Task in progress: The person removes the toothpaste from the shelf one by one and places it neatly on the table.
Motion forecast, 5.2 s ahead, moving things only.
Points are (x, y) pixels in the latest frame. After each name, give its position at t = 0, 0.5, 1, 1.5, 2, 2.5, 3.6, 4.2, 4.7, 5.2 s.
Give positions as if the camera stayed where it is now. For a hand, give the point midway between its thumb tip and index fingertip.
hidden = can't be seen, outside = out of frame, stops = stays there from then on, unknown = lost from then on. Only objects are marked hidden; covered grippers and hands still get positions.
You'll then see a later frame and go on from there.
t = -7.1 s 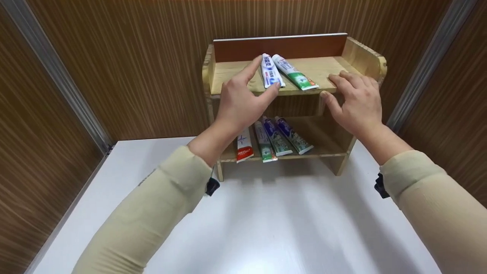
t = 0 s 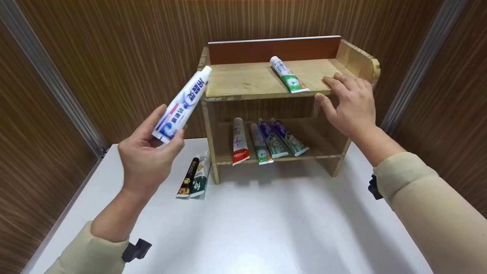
white and blue toothpaste tube: (183, 105) (153, 111) (147, 126) (148, 137) (154, 148) (158, 158) (173, 173) (178, 177) stops
left hand: (178, 118) (152, 123) (147, 134) (148, 144) (154, 153) (158, 162) (174, 175) (177, 178) stops

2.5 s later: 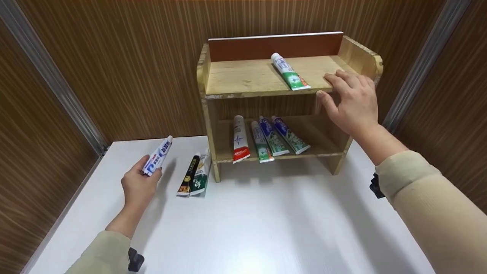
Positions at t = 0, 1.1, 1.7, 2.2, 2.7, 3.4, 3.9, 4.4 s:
white and blue toothpaste tube: (158, 156) (174, 171) (178, 175) stops
left hand: (158, 160) (174, 173) (177, 176) (178, 177) (178, 179) (179, 179) (178, 172) (181, 160)

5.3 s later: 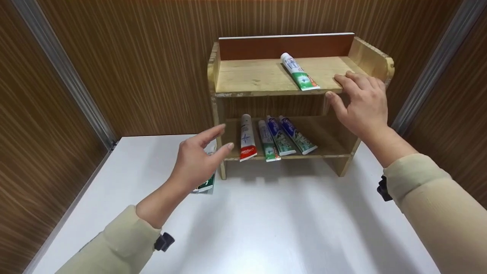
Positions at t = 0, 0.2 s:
left hand: (233, 134) (250, 123)

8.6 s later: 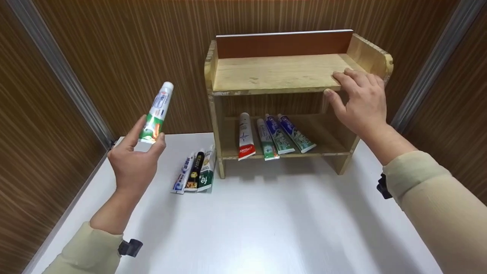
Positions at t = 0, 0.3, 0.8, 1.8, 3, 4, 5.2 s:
white, green and orange toothpaste tube: (157, 113) (152, 127) (153, 145) (162, 166) (169, 173) stops
left hand: (158, 124) (154, 133) (157, 149) (167, 167) (170, 176) (172, 181) (174, 183)

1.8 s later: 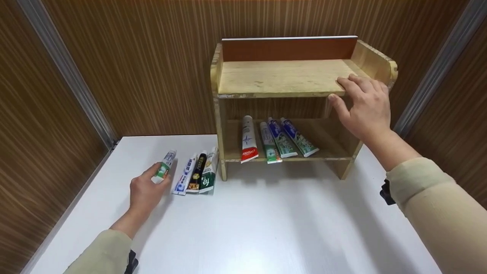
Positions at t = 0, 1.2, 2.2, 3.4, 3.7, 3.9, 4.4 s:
white, green and orange toothpaste tube: (164, 167) (171, 174) (173, 175) (174, 176) (174, 176) (174, 176) (176, 173)
left hand: (170, 168) (172, 177) (174, 182) (176, 184) (176, 185) (176, 183) (184, 172)

